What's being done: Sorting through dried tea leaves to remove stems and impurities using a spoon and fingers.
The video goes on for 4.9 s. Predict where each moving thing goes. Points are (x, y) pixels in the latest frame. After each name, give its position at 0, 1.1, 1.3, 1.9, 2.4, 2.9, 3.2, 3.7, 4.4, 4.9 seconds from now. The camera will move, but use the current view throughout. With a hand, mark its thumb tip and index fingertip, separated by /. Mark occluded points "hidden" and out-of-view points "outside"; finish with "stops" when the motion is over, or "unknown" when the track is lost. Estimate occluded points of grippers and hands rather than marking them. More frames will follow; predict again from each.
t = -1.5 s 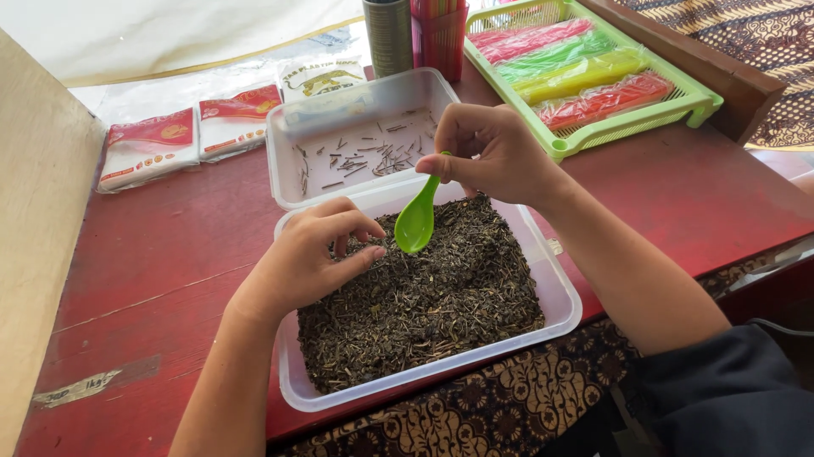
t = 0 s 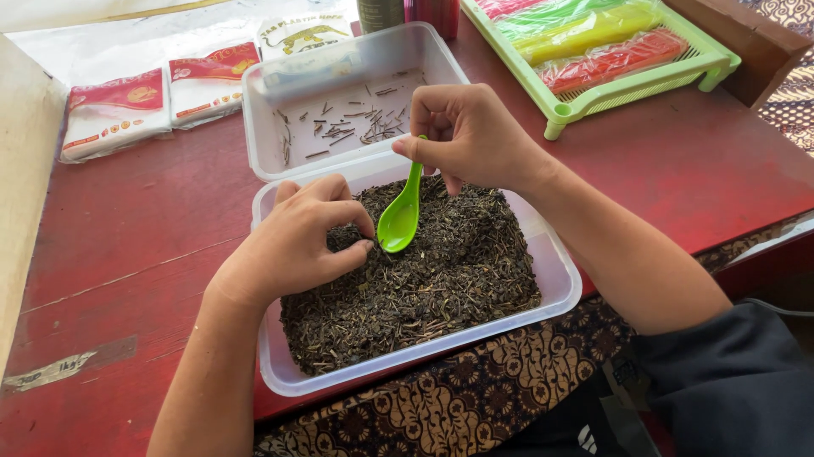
green plastic spoon: (403, 211) (397, 198) (398, 197) (396, 200) (394, 201) (395, 197) (392, 199) (402, 175) (402, 202) (381, 218)
small dark tea stem: hidden hidden (380, 229) (376, 216) (389, 222) (382, 212) (380, 220) (380, 195) (383, 230) (362, 241)
left hand: (372, 252)/(364, 242) (376, 249)/(376, 237) (374, 243)/(374, 236) (363, 222)/(365, 221) (377, 228)/(384, 206) (372, 221)/(380, 191) (377, 222)/(376, 195) (352, 197)/(350, 172) (371, 233)/(367, 182) (390, 280)/(402, 201)
right hand: (401, 147)/(416, 149) (395, 127)/(428, 133) (397, 126)/(430, 131) (403, 148)/(430, 134) (394, 136)/(421, 131) (397, 132)/(426, 126) (395, 133)/(425, 127) (418, 95)/(451, 92) (400, 133)/(426, 126) (399, 146)/(420, 142)

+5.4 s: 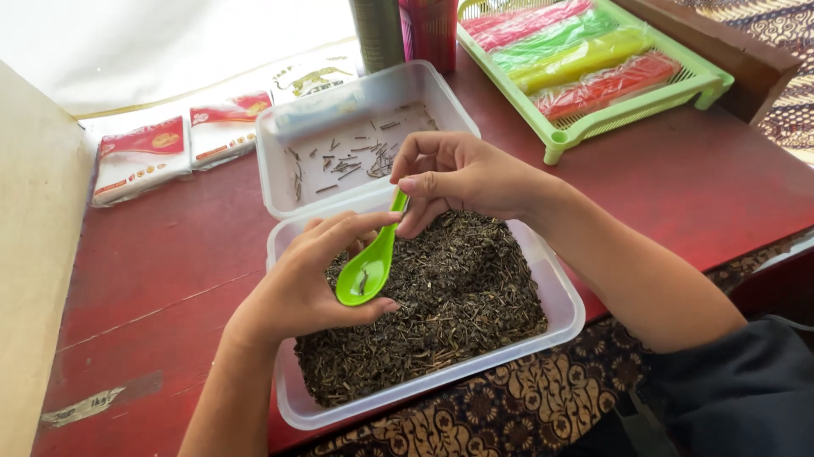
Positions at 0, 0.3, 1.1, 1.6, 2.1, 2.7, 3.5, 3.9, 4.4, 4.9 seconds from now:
green plastic spoon: (375, 258) (363, 252) (329, 233) (315, 229) (348, 219) (363, 221) (362, 214) (359, 216) (362, 218) (366, 224)
small dark tea stem: (362, 282) (352, 281) (327, 261) (315, 251) hidden hidden hidden hidden hidden hidden
left hand: (394, 309)/(398, 221) (385, 295)/(396, 217) (355, 269)/(347, 186) (348, 263)/(323, 171) (356, 270)/(342, 183) (364, 264)/(358, 195) (360, 253)/(347, 199) (337, 241)/(344, 200) (337, 238)/(345, 204) (342, 247)/(348, 208)
right hand: (401, 187)/(396, 185) (403, 194)/(366, 177) (401, 304)/(368, 290) (388, 352)/(345, 348) (396, 249)/(364, 253) (391, 239)/(376, 237) (404, 255)/(403, 193) (443, 335)/(426, 330) (433, 329)/(435, 329) (416, 278)/(414, 279)

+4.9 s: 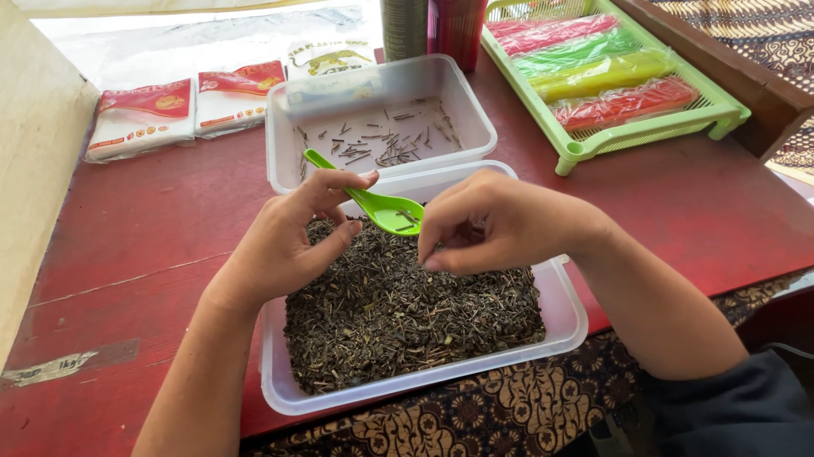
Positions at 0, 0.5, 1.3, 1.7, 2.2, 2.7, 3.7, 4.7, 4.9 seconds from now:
green plastic spoon: (379, 207) (383, 209) (379, 205) (372, 204) (308, 145) (296, 141) (308, 147) (322, 153) (320, 153)
left hand: (351, 228)/(362, 187) (360, 234)/(368, 191) (360, 220)/(338, 139) (322, 176)/(331, 178) (245, 140)/(251, 139) (236, 134)/(241, 135) (249, 138)/(256, 139) (263, 144)/(270, 143) (264, 144)/(271, 144)
right hand: (428, 268)/(426, 269) (419, 214)/(434, 216) (407, 236)/(395, 184) (407, 239)/(397, 179) (394, 263)/(367, 249) (324, 334)/(290, 285) (437, 289)/(421, 277) (495, 254)/(480, 260) (490, 250)/(477, 258)

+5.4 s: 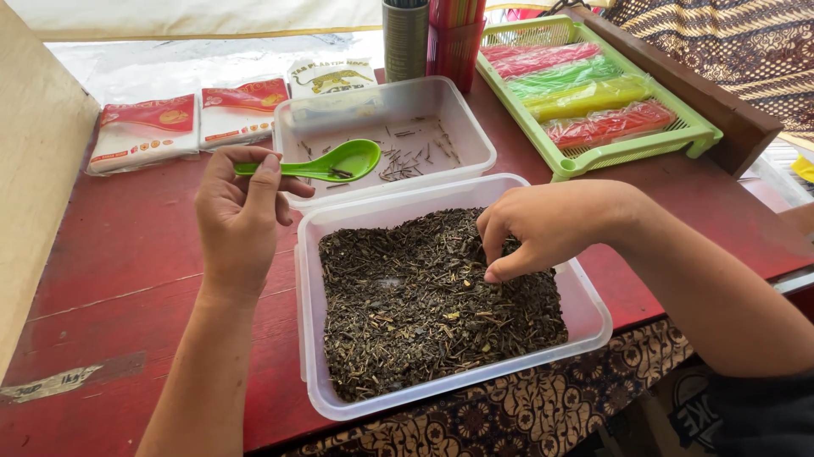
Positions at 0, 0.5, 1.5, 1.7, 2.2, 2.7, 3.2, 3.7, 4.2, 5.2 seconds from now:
green plastic spoon: (327, 166) (378, 196) (473, 221) (492, 225) (484, 229) (481, 233) (479, 233) (482, 235) (485, 236) (457, 222)
left hand: (269, 158)/(274, 158) (338, 188)/(341, 185) (369, 213)/(373, 193) (344, 199)/(351, 189) (331, 192)/(337, 187) (366, 216)/(361, 211) (401, 235)/(397, 226) (415, 267)/(408, 262) (418, 271)/(408, 262) (438, 226)/(443, 225)
right hand: (493, 270)/(490, 279) (460, 191)/(466, 194) (464, 213)/(429, 169) (483, 212)/(464, 165) (482, 205)/(484, 176) (483, 210)/(482, 183) (482, 212)/(483, 185) (482, 212)/(484, 184) (484, 197)/(484, 184) (472, 153)/(473, 154)

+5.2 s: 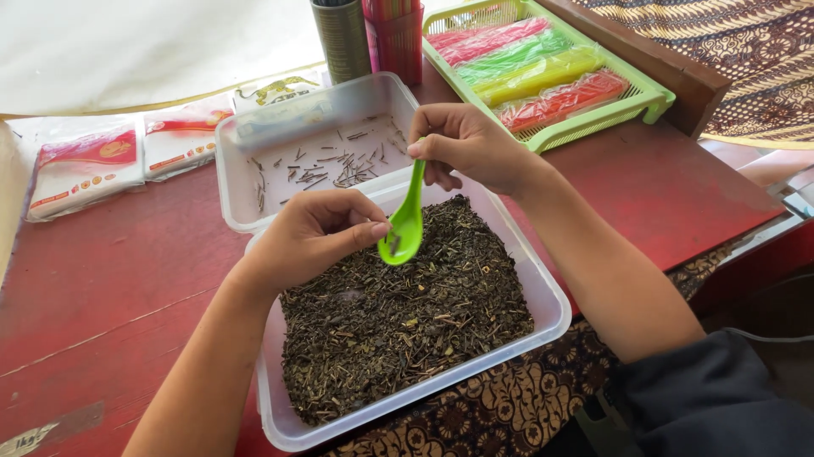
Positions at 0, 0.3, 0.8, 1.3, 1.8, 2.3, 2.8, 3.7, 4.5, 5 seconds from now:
green plastic spoon: (407, 222) (401, 217) (423, 215) (448, 244) (448, 242) (449, 241) (445, 254) (430, 242) (381, 199) (392, 199)
left hand: (384, 231)/(389, 228) (382, 226)/(388, 210) (402, 259)/(406, 249) (433, 326)/(418, 325) (430, 322)/(417, 324) (446, 316)/(431, 313) (434, 285)/(425, 279) (382, 244)/(364, 250) (328, 254)/(309, 271) (341, 232)/(330, 249)
right hand: (410, 150)/(412, 151) (409, 145)/(414, 150) (418, 138)/(423, 145) (420, 179)/(438, 183) (424, 178)/(439, 180) (423, 177)/(428, 181) (413, 191)/(417, 196) (415, 169)/(428, 177) (408, 142)/(418, 148) (417, 135)/(423, 137)

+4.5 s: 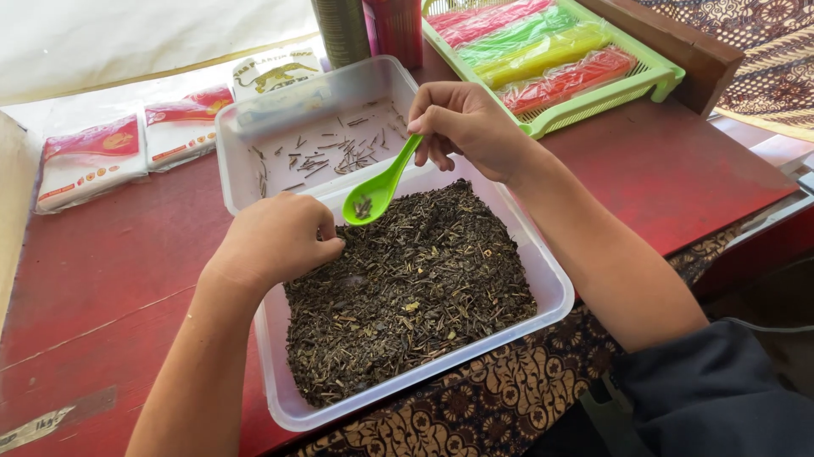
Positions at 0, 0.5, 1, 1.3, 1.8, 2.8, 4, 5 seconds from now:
left hand: (330, 242)/(312, 260) (343, 220)/(332, 237) (339, 208)/(317, 221) (333, 201)/(319, 217) (333, 209)/(317, 222) (331, 235)/(326, 243) (335, 269)/(332, 264) (331, 261)/(323, 272)
right hand: (408, 126)/(418, 132) (417, 119)/(423, 121) (406, 129)/(412, 133) (408, 127)/(403, 125) (409, 126)/(404, 126) (408, 125)/(404, 126) (411, 123)/(406, 122) (409, 125)/(410, 129)

